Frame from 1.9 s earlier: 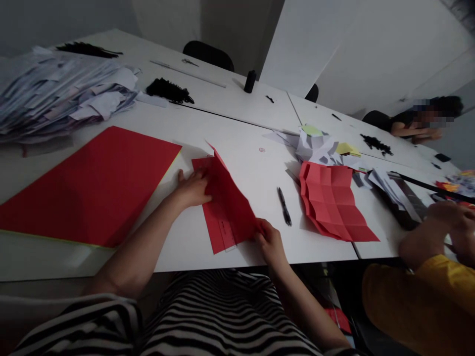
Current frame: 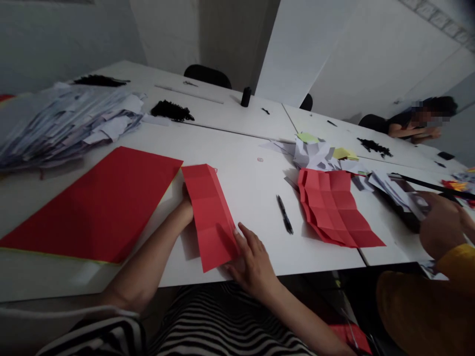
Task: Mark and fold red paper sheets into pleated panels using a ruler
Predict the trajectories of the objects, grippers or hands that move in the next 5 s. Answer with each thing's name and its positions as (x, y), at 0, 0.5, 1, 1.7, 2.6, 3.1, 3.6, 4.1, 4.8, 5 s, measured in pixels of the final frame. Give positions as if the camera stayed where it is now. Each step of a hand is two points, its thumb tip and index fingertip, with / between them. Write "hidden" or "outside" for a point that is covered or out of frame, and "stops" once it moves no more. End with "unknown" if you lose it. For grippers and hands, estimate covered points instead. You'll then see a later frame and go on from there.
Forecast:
creased red paper sheet: (211, 216) (250, 203) (257, 190) (244, 208) (253, 228) (257, 266) (272, 281) (257, 250) (253, 244) (248, 240)
right hand: (236, 263)/(238, 233) (281, 216)/(275, 212) (283, 220)/(275, 210) (294, 216)/(285, 204) (290, 216)/(282, 216) (297, 224)/(295, 218) (274, 231)/(262, 232) (262, 225)/(254, 230) (294, 223)/(288, 229) (307, 216)/(300, 216)

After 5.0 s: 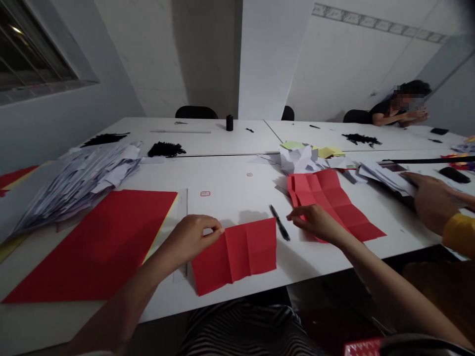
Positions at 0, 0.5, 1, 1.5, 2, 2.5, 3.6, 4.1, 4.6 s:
creased red paper sheet: (236, 254) (243, 261) (251, 238) (234, 218) (232, 233) (231, 241) (221, 243) (220, 253) (229, 272)
left hand: (223, 231)/(224, 238) (230, 233)/(233, 239) (192, 222)/(191, 222) (205, 237)/(198, 228) (216, 228)/(217, 222) (219, 227)/(221, 220) (225, 228)/(229, 223) (235, 239)/(234, 229) (225, 230)/(231, 227)
right hand: (292, 221)/(287, 222) (245, 229)/(239, 233) (262, 211)/(261, 218) (262, 210)/(257, 214) (260, 221)/(254, 226) (252, 228)/(245, 214) (238, 251)/(240, 220) (245, 243)/(237, 227) (254, 237)/(242, 235)

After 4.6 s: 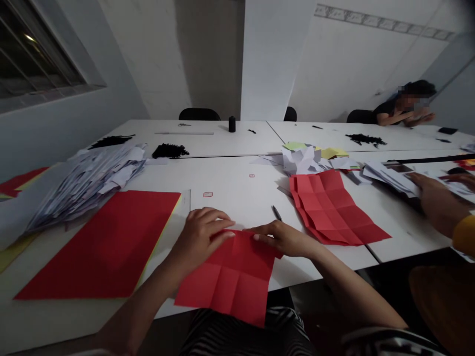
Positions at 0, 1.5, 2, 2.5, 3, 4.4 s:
creased red paper sheet: (232, 272) (226, 246) (226, 244) (225, 217) (241, 228) (245, 228)
left hand: (227, 231)/(233, 227) (216, 209)/(214, 213) (175, 247)/(181, 236) (221, 251)/(225, 241) (228, 230)/(233, 232) (232, 219)/(232, 225)
right hand: (257, 238)/(244, 235) (286, 227)/(278, 221) (264, 236)/(253, 231) (258, 218)/(263, 229) (253, 221)/(251, 214) (262, 216)/(258, 217)

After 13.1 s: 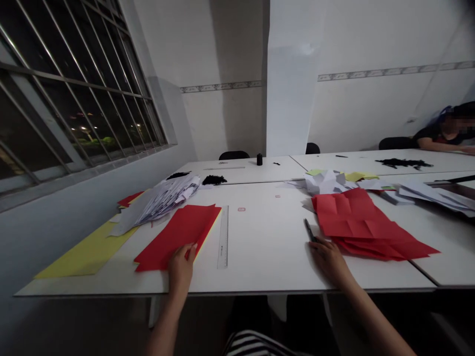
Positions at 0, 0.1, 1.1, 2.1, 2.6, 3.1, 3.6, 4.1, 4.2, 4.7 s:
flat red paper sheet: (180, 235) (182, 236) (265, 239) (269, 223) (269, 234) (266, 234) (262, 233) (272, 259) stops
clear plastic ruler: (223, 235) (223, 235) (223, 235) (223, 235) (223, 235) (223, 235) (230, 217) (234, 223) (242, 219) (253, 209)
left hand: (195, 246)/(197, 247) (209, 239)/(212, 239) (257, 230)/(258, 220) (250, 218)/(242, 204) (246, 219)/(243, 210) (238, 220)/(242, 216) (227, 227)/(229, 215) (235, 214)/(234, 211) (239, 207)/(236, 205) (255, 215)/(246, 212)
right hand: (314, 249)/(310, 244) (315, 249)/(310, 243) (280, 217)/(278, 212) (283, 206)/(284, 208) (285, 216)/(285, 205) (289, 218)/(283, 217) (274, 223)/(272, 215) (272, 238)/(268, 229) (272, 241)/(266, 229) (279, 218)/(274, 211)

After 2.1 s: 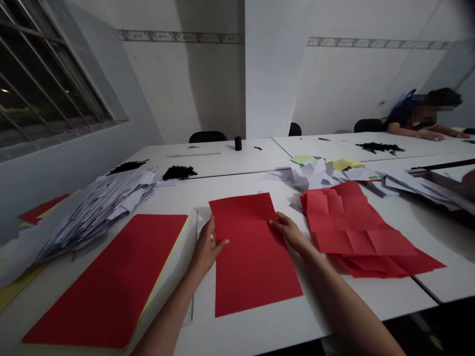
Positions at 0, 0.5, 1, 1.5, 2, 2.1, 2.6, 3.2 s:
flat red paper sheet: (252, 251) (252, 262) (248, 263) (242, 261) (257, 304) (257, 308) (253, 308) (253, 308)
clear plastic ruler: (194, 242) (194, 242) (194, 242) (198, 253) (220, 285) (237, 284) (239, 243) (222, 244)
left hand: (225, 238)/(214, 217) (220, 239)/(217, 224) (208, 241)/(214, 233) (194, 251)/(197, 231) (203, 239)/(202, 229) (207, 230)/(204, 222) (232, 237)/(220, 228) (245, 283)/(251, 265)
right hand: (271, 222)/(270, 222) (271, 230)/(270, 213) (276, 232)/(268, 229) (257, 240)/(254, 228) (256, 265)/(250, 250) (255, 270)/(247, 251) (264, 239)/(258, 227) (262, 237)/(258, 234)

